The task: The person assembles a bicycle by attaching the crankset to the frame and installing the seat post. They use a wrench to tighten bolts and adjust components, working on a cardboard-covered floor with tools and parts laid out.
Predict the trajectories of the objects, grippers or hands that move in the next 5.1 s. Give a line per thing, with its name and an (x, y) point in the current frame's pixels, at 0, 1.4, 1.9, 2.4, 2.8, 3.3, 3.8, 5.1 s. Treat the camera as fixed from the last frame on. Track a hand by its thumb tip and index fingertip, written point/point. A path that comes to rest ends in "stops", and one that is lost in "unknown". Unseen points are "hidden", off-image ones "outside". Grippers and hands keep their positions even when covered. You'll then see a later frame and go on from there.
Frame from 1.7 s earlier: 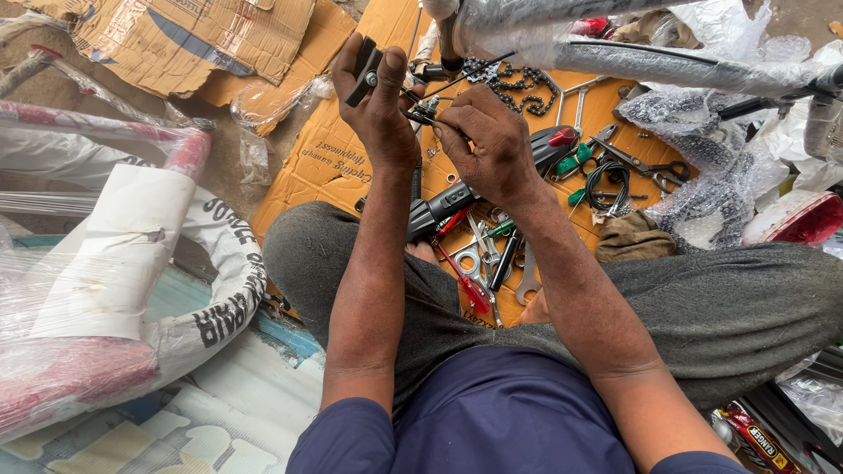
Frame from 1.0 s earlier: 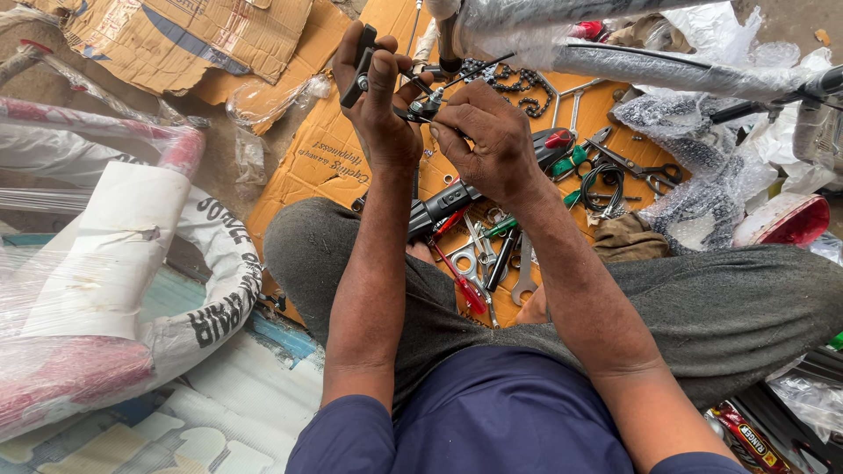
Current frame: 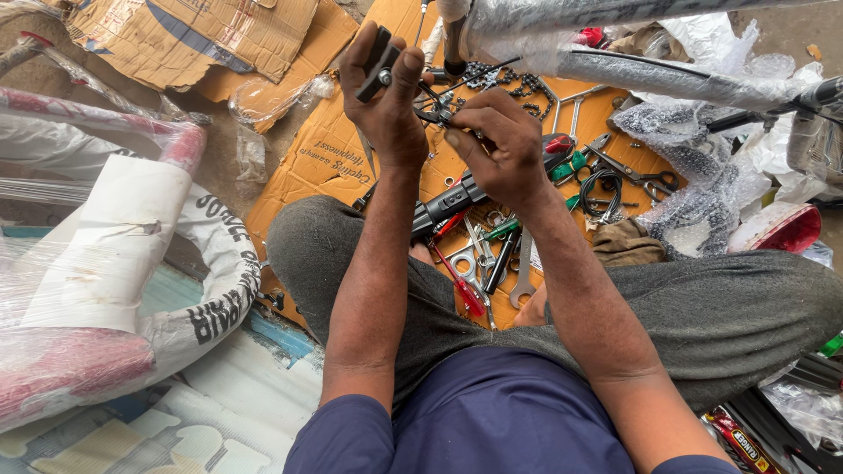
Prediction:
black caliper brake: (403, 88) (428, 93) (427, 93) (429, 94) (419, 88) (437, 97) (431, 95) (446, 106)
small silver socket wrench: hidden hidden hidden hidden (504, 254) (535, 149) (490, 134) (479, 143)
left hand: (411, 61)/(375, 30) (450, 75)/(396, 28) (444, 74)/(392, 26) (448, 79)/(398, 32) (435, 66)/(397, 34) (455, 72)/(412, 35) (450, 71)/(408, 36) (472, 93)/(441, 43)
right hand: (451, 131)/(455, 123) (446, 97)/(435, 91) (453, 104)/(441, 98) (457, 113)/(444, 86) (500, 254)/(498, 266) (505, 159)/(505, 157) (475, 144)/(488, 149) (489, 145)/(474, 134)

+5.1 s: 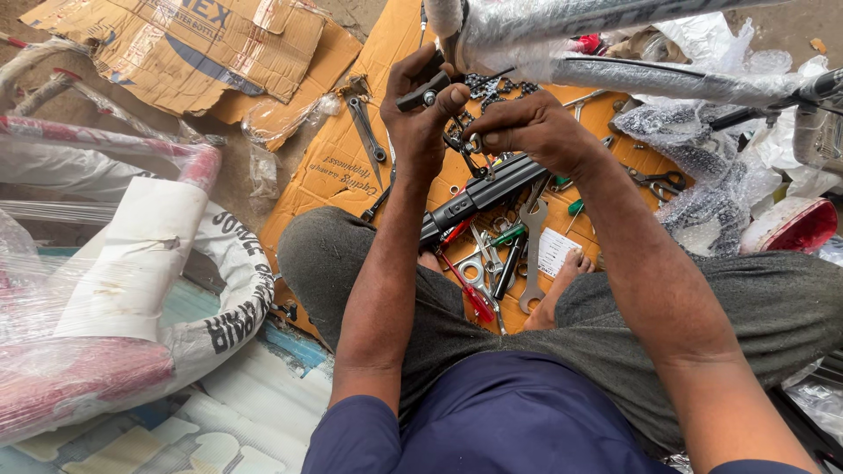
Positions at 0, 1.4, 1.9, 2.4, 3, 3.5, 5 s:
black caliper brake: (441, 108) (459, 105) (460, 104) (456, 95) (469, 117) (469, 111) (500, 161)
small silver socket wrench: (474, 142) (504, 140) (479, 142) hidden hidden hidden hidden
left hand: (464, 94)/(435, 51) (489, 109)/(455, 46) (482, 116)/(470, 58) (495, 107)/(454, 48) (521, 123)/(465, 61) (516, 120)/(448, 69) (521, 148)/(519, 156)
right hand: (484, 143)/(469, 134) (527, 103)/(517, 95) (496, 107)/(493, 96) (498, 176)/(496, 184) (527, 191)/(516, 160) (550, 216)/(549, 210) (557, 177)/(555, 164)

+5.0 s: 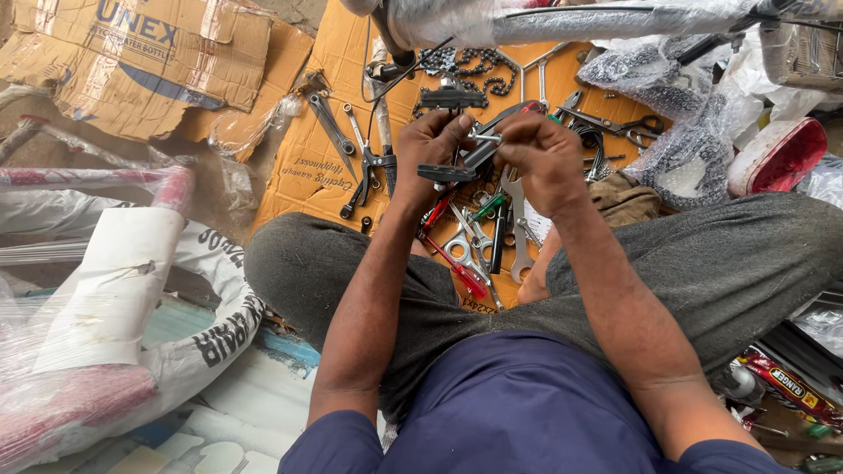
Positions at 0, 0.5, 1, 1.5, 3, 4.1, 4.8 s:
black caliper brake: (450, 134) (458, 137) (473, 145) (458, 142) (310, 79) (374, 70) (436, 116)
black plastic mudguard: (482, 153) (482, 153) (482, 153) (482, 153) (464, 149) (700, 77) outside
left hand: (466, 117)/(470, 126) (469, 119)/(471, 124) (479, 120)/(472, 126) (469, 119)/(477, 124) (322, 83)/(321, 73) (391, 78)/(379, 49) (428, 97)/(434, 65)
right hand: (509, 139)/(505, 126) (507, 142)/(500, 132) (485, 146)/(482, 132) (480, 147)/(485, 123) (475, 144)/(486, 160) (818, 30)/(783, 21) outside

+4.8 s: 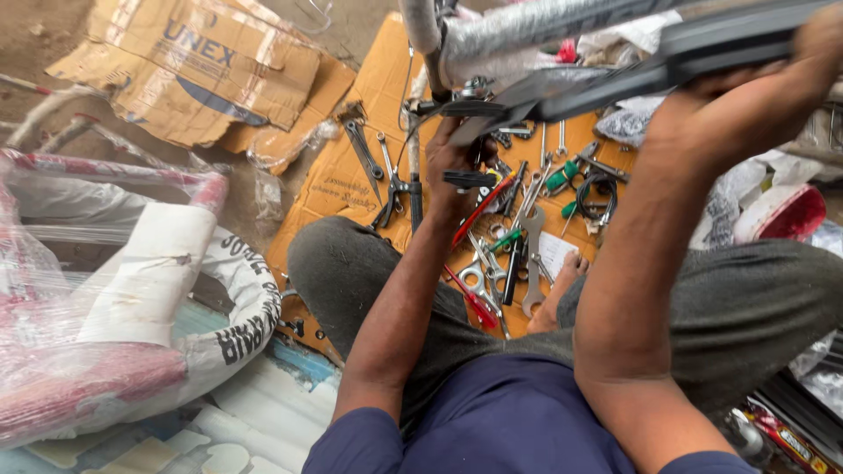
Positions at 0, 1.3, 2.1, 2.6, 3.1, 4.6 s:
black caliper brake: (469, 142) (423, 131) (423, 127) (412, 126) (392, 108) (392, 99)
black plastic mudguard: (685, 55) (614, 119) (606, 86) (593, 84) (570, 73) (569, 67)
left hand: (465, 125)/(472, 99) (423, 121)/(437, 132) (406, 117)/(427, 125) (385, 112)/(424, 113) (357, 112)/(402, 98) (403, 99)/(416, 95)
right hand: (810, 46)/(775, 59) (596, 113)/(584, 137) (608, 94)/(635, 102) (600, 90)/(615, 115) (569, 88)/(582, 112) (585, 72)/(585, 92)

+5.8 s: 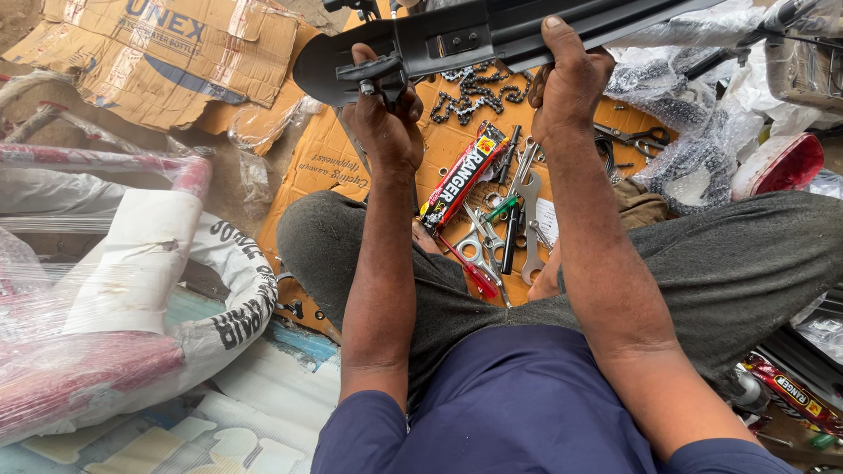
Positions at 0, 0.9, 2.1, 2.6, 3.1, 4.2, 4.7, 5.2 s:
black caliper brake: (369, 63) (352, 66) (280, 39) outside outside outside outside outside
black plastic mudguard: (533, 24) (521, 35) outside outside outside outside outside outside
left hand: (363, 71)/(382, 57) (347, 78)/(377, 70) (285, 52)/(311, 29) outside outside outside outside (389, 8)/outside
right hand: (547, 29)/(552, 62) (538, 41)/(557, 66) (420, 11)/(417, 36) unknown

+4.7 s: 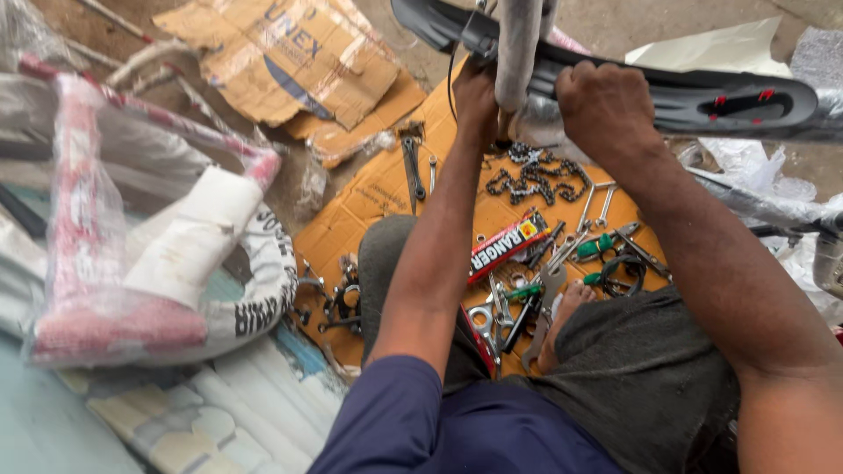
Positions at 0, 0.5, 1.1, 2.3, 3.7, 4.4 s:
black caliper brake: (477, 50) (464, 58) (463, 100) (456, 91) (450, 63) (473, 89)
black plastic mudguard: (593, 82) (590, 79) (607, 107) (582, 98) (581, 86) (595, 87)
left hand: (502, 74)/(500, 58) (504, 93)/(501, 79) (495, 113)/(492, 104) (483, 109)/(484, 103) (451, 103)/(458, 136) (470, 73)/(469, 25)
right hand: (579, 95)/(578, 96) (578, 103)/(573, 100) (586, 122)/(584, 120) (579, 120)/(583, 116) (576, 90)/(580, 118) (588, 75)/(575, 101)

